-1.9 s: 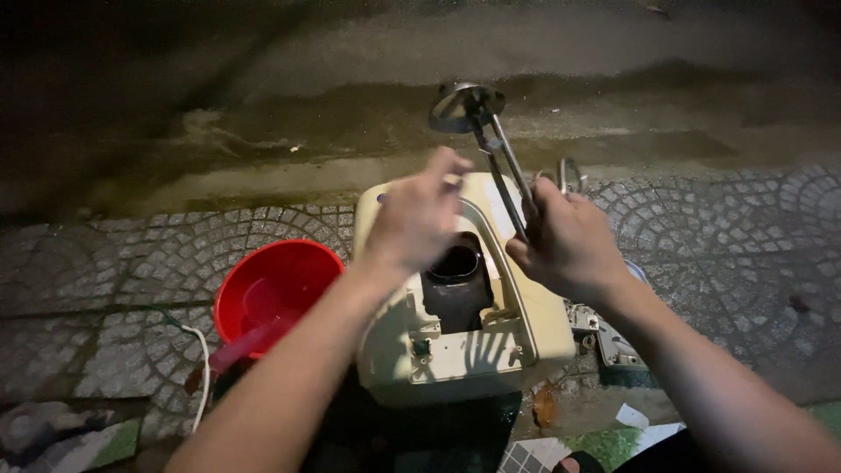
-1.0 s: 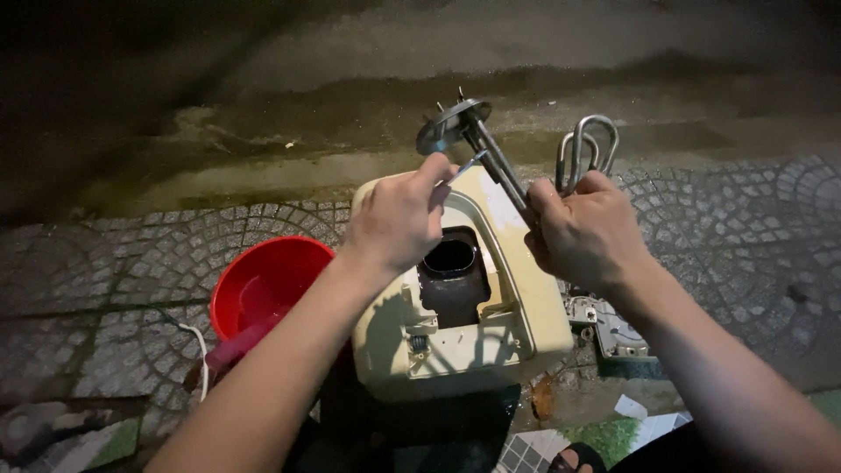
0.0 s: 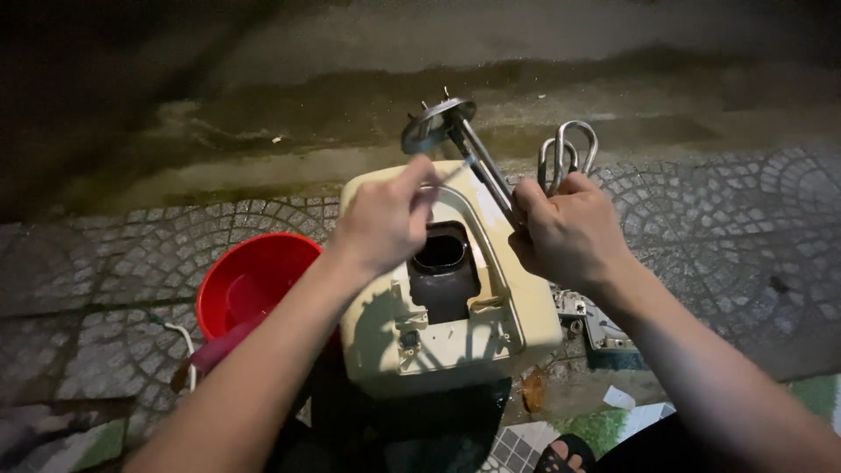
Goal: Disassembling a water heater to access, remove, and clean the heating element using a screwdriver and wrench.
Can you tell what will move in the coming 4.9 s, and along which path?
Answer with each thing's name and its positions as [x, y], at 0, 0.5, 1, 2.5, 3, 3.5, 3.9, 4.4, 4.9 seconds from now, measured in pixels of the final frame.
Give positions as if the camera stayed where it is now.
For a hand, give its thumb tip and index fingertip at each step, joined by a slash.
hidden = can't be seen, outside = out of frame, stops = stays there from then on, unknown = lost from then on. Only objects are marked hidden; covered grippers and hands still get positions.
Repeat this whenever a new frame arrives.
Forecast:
metal heating element with flange: [503, 189] [509, 190] [509, 191] [505, 193] [505, 192] [510, 191] [509, 189] [542, 191] [537, 194]
screwdriver with blue and orange handle: [423, 191] [433, 202] [438, 203] [418, 190] [420, 188] [423, 181] [438, 203] [422, 173] [426, 181]
left hand: [430, 195]/[435, 187] [434, 206]/[442, 195] [437, 208]/[446, 197] [426, 195]/[435, 183] [431, 198]/[442, 183] [441, 192]/[449, 178] [436, 195]/[447, 185] [420, 183]/[443, 126] [418, 209]/[461, 157]
right hand: [521, 219]/[529, 218] [526, 226]/[537, 220] [525, 224]/[538, 220] [524, 222]/[530, 218] [525, 224]/[531, 218] [529, 221]/[534, 211] [525, 221]/[534, 213] [566, 211]/[607, 238] [560, 260]/[558, 240]

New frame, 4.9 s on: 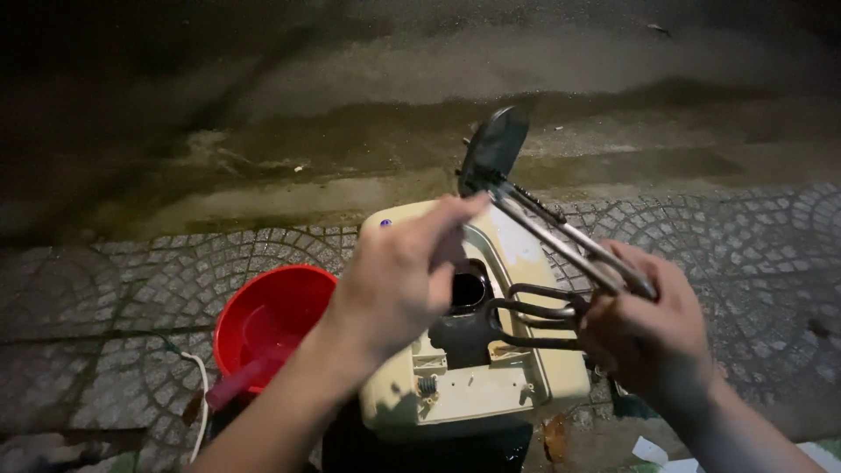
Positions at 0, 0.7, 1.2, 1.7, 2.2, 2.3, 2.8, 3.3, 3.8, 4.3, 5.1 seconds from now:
metal heating element with flange: [565, 250] [558, 232] [553, 239] [557, 239] [555, 236] [554, 235] [556, 233] [558, 226] stops
screwdriver with blue and orange handle: [449, 233] [445, 251] [447, 241] [453, 235] [440, 242] [436, 235] [434, 237] [435, 226] [439, 224] [442, 233] [454, 232]
left hand: [441, 261]/[485, 210] [450, 263]/[492, 216] [450, 250]/[476, 220] [425, 259]/[474, 218] [446, 261]/[464, 238] [450, 258]/[475, 229] [448, 253]/[467, 232] [455, 249]/[469, 235] [449, 241]/[471, 219] [460, 238]/[464, 239] [461, 240]/[473, 242]
right hand: [590, 320]/[588, 299] [576, 327]/[584, 310] [578, 329]/[605, 330] [581, 331]/[606, 327] [578, 327]/[606, 324] [576, 327]/[603, 326] [580, 324]/[607, 324] [580, 319]/[594, 311] [584, 315]/[604, 308] stops

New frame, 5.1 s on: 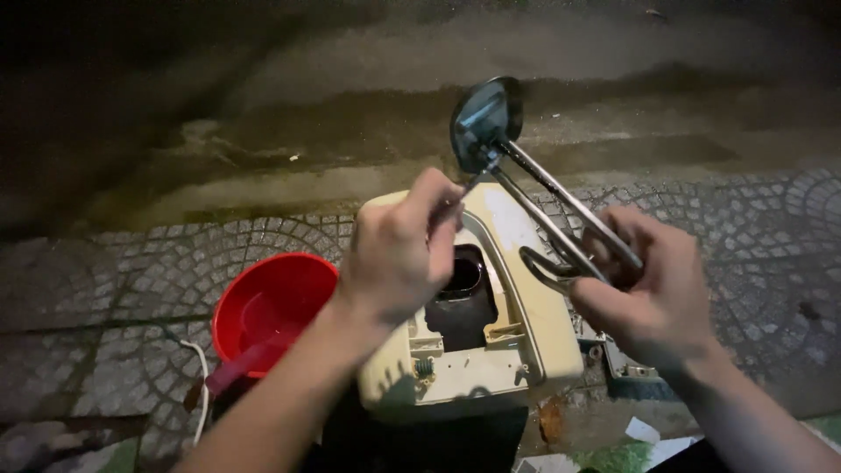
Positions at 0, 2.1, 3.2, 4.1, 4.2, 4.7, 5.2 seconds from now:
metal heating element with flange: [555, 208] hidden [544, 259] [613, 247] [617, 245] [605, 228] [549, 246]
screwdriver with blue and orange handle: [447, 213] hidden [513, 303] [544, 271] [548, 267] [568, 249] [533, 267]
translucent pink plastic water scoop: [264, 334] [283, 323] [274, 277] [594, 172] [598, 168] [391, 170] [249, 319]
left hand: [454, 221]/[465, 223] [274, 329]/[260, 329] [213, 327]/[199, 297] [497, 155]/[473, 146] [506, 157]/[479, 146] [324, 192]/[312, 184] [201, 335]/[194, 332]

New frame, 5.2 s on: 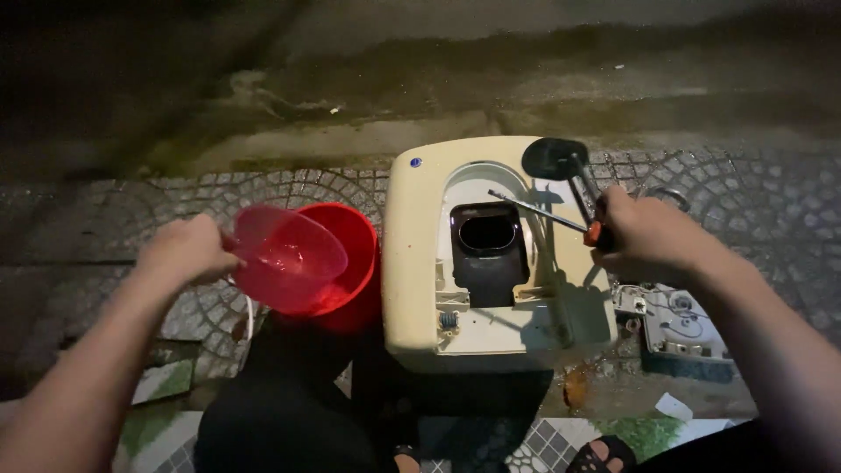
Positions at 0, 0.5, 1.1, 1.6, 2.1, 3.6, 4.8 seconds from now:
metal heating element with flange: [591, 204] [563, 200] [595, 194] [586, 190] [565, 182] [582, 202] [572, 184]
screwdriver with blue and orange handle: [572, 226] [552, 222] [533, 205] [489, 195] [470, 183] [426, 225] [422, 209]
translucent pink plastic water scoop: [284, 258] [294, 267] [306, 277] stops
left hand: [241, 269]/[235, 266] [417, 268]/[398, 270] [545, 182]/[557, 218] [484, 203]/[509, 172] [462, 198]/[502, 159] [451, 224]/[506, 174] [458, 189]/[492, 186]
right hand: [599, 258]/[605, 226] [558, 263]/[580, 229] [540, 273]/[586, 247] [582, 250]/[597, 237] [573, 244]/[586, 236] [595, 234]/[627, 237] [584, 232]/[602, 232]

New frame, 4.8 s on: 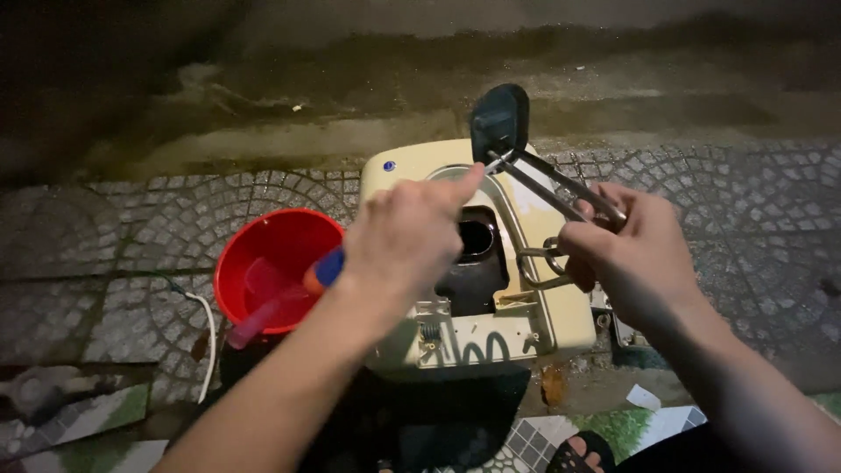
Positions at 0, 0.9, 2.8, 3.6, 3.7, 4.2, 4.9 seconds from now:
metal heating element with flange: [552, 194] [557, 187] [712, 199] [701, 163] [693, 161] [689, 160] [662, 155]
screwdriver with blue and orange handle: [401, 223] [422, 246] [382, 295] [415, 291] [414, 296] [430, 284] [424, 292]
left hand: [438, 202]/[472, 198] [429, 225]/[492, 170] [440, 317]/[475, 305] [443, 290]/[483, 274] [443, 291]/[483, 273] [442, 284]/[481, 261] [450, 279]/[468, 281]
right hand: [565, 242]/[583, 243] [560, 240]/[582, 238] [797, 157]/[760, 145] [685, 160]/[730, 194] [673, 163]/[706, 182] [661, 160]/[708, 179] [648, 156]/[679, 177]

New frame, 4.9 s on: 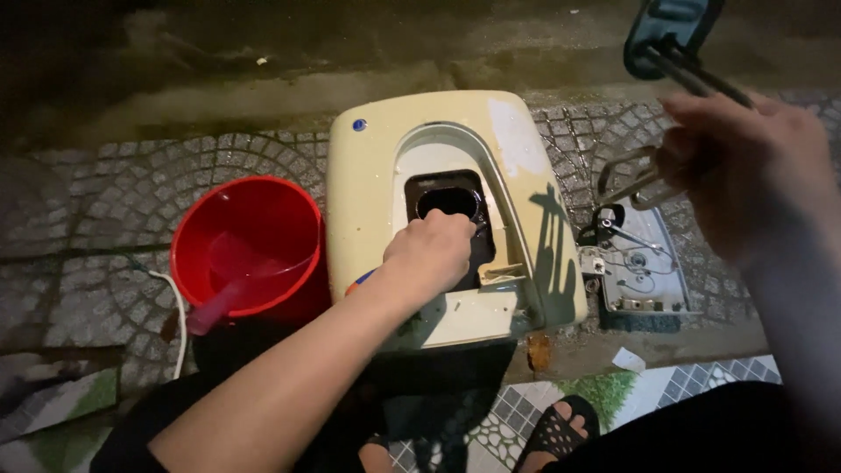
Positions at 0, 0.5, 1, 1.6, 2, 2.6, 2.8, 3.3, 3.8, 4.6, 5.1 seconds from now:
metal heating element with flange: [683, 102] [665, 95] [663, 98] [693, 108] [672, 107] [566, 137] [574, 135] [578, 148] [565, 156] [577, 158] [570, 152]
screwdriver with blue and orange handle: [407, 263] [403, 278] [366, 240] [439, 252] [403, 257] [417, 256] [421, 267] [410, 257] [417, 265] [401, 256] hidden
left hand: [435, 248]/[456, 249] [433, 275]/[444, 282] [417, 253]/[458, 245] [427, 267]/[464, 264] [433, 248]/[474, 237] [457, 230]/[464, 243] [470, 249]/[476, 267] [463, 250]/[466, 257] [462, 242]/[460, 259] [452, 242]/[460, 251] [464, 254]/[468, 267]
right hand: [667, 104]/[702, 129] [645, 94]/[685, 115] [663, 95]/[682, 110] [690, 93]/[726, 120] [655, 101]/[684, 121] [508, 200]/[552, 178] [517, 197]/[557, 177] [510, 210]/[561, 183] [504, 214]/[551, 197] [518, 212]/[573, 187] [512, 214]/[560, 191]

